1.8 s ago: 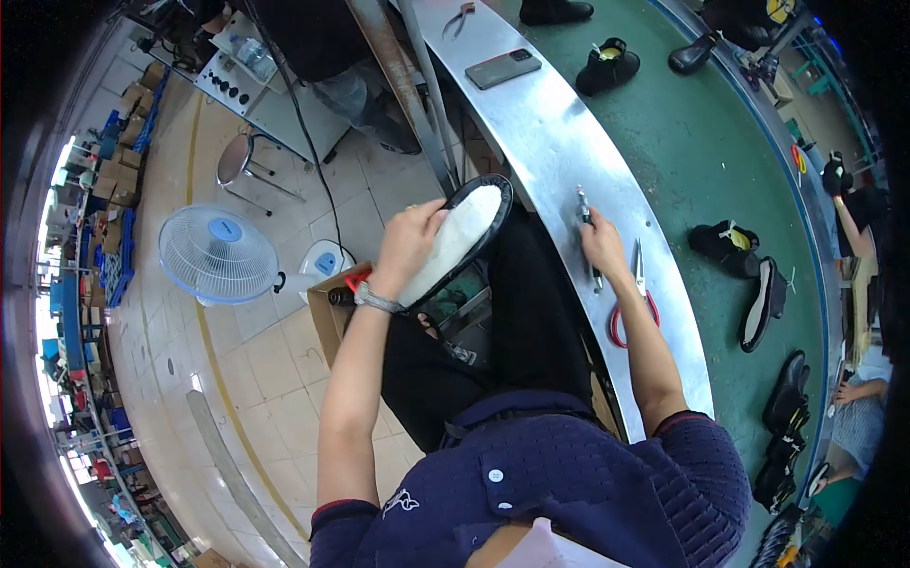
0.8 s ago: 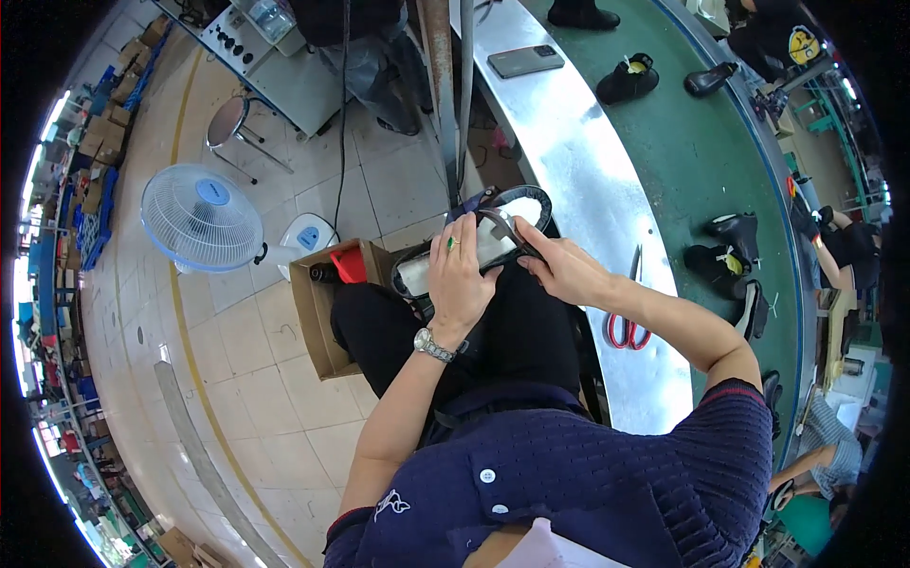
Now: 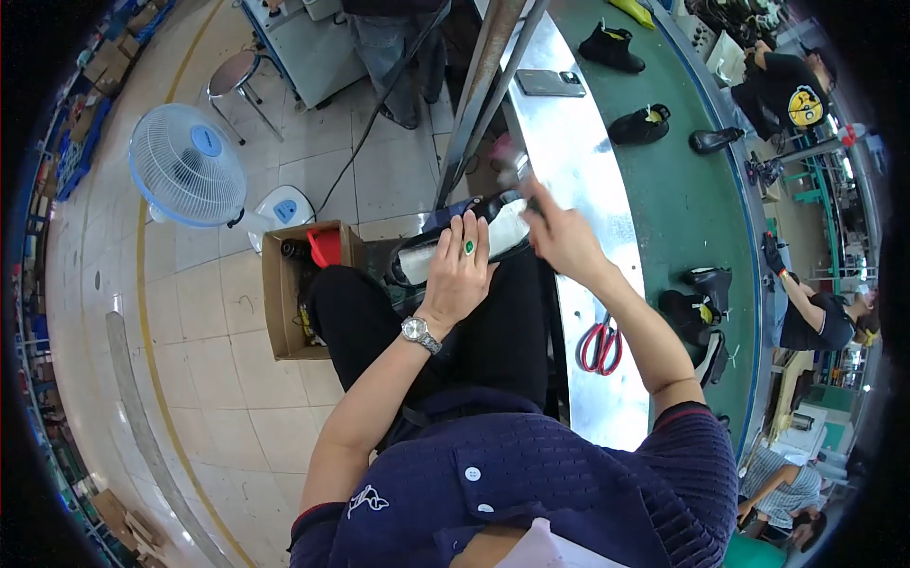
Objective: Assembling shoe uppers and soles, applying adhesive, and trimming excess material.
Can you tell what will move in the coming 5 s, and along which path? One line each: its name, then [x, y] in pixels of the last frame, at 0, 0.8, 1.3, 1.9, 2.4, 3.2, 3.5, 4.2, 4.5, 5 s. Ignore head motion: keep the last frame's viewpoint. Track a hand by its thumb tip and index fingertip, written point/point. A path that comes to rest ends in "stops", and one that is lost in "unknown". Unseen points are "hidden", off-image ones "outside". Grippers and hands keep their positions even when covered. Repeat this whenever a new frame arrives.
black shoe with white insole: [469, 239] [466, 242] [467, 242] [464, 236] [465, 232] [455, 236] [455, 236] [459, 279] [400, 319] [428, 318]
metal lasting pliers with dark handles: [529, 196] [508, 211] [502, 230] [481, 225] [472, 241] [445, 231] [439, 237] [508, 252] [471, 318] [444, 344]
left hand: [490, 262]/[481, 220] [488, 261]/[474, 222] [483, 264]/[462, 208] [455, 260]/[444, 229] [460, 259]/[449, 230] [428, 278]/[414, 238] [432, 282]/[412, 248] [438, 324]/[385, 262] [368, 329]/[367, 324] [411, 353]/[403, 344]
right hand: [526, 220]/[530, 174] [513, 235]/[492, 182] [513, 243]/[484, 192] [494, 243]/[460, 191] [485, 254]/[456, 205] [464, 259]/[427, 203] [458, 258]/[424, 201] [510, 265]/[489, 207] [477, 341]/[459, 295] [476, 358]/[423, 328]

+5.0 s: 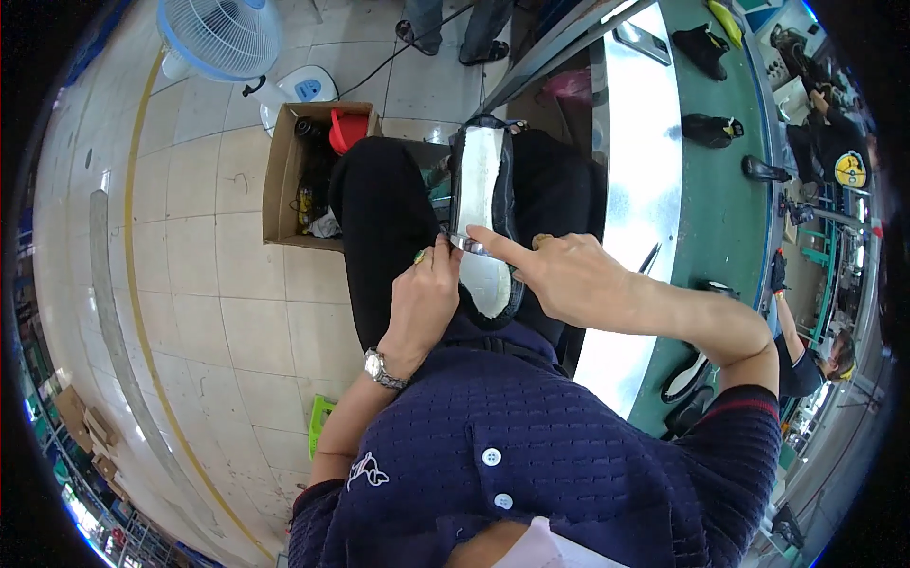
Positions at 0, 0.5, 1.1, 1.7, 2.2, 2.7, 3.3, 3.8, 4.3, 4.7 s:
metal lasting pliers with dark handles: [500, 253] [507, 279] [498, 153] [496, 180] [482, 215] [497, 273] [502, 274] [482, 252] [501, 242] [488, 285]
left hand: [454, 254]/[444, 243] [469, 210]/[472, 188] [475, 204]/[468, 174] [471, 201]/[464, 173] [479, 239]/[473, 198] [430, 220]/[464, 210] [465, 251]/[448, 206] [470, 275]/[455, 211] [428, 250]/[452, 224] [429, 251]/[452, 229]
right hand: [531, 278]/[482, 229] [511, 299]/[489, 244] [510, 171]/[458, 131] [518, 202]/[473, 156] [496, 237]/[457, 181] [542, 280]/[464, 262] [533, 292]/[475, 247] [505, 261]/[450, 221] [540, 253]/[481, 220] [529, 284]/[453, 277]

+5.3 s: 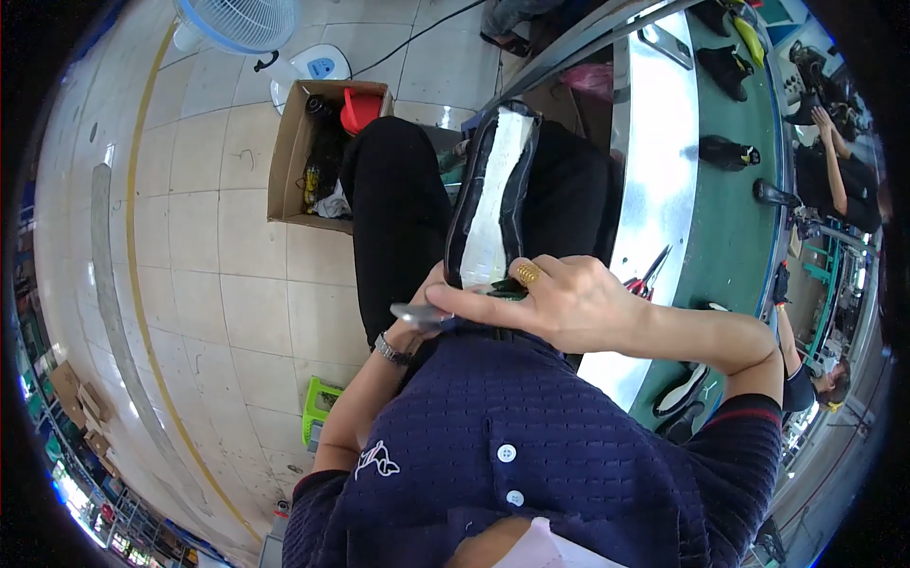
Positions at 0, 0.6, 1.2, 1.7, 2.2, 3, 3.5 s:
black shoe with white insole: [492, 206] [493, 206] [486, 205] [485, 205] [500, 214] [497, 266] [493, 270]
metal lasting pliers with dark handles: [462, 311] [467, 332] [493, 206] [599, 148] [570, 277] [547, 318] [590, 286]
left hand: [488, 292]/[486, 252] [501, 298]/[491, 265] [495, 304]/[487, 268] [505, 196]/[486, 166] [495, 290]/[477, 174] [514, 232]/[494, 217] [486, 178]/[519, 236]
right hand: [513, 285]/[445, 273] [509, 316]/[445, 314] [527, 230]/[474, 171] [587, 173]/[586, 129] [559, 275]/[547, 271] [520, 315]/[546, 348] [578, 267]/[580, 295]

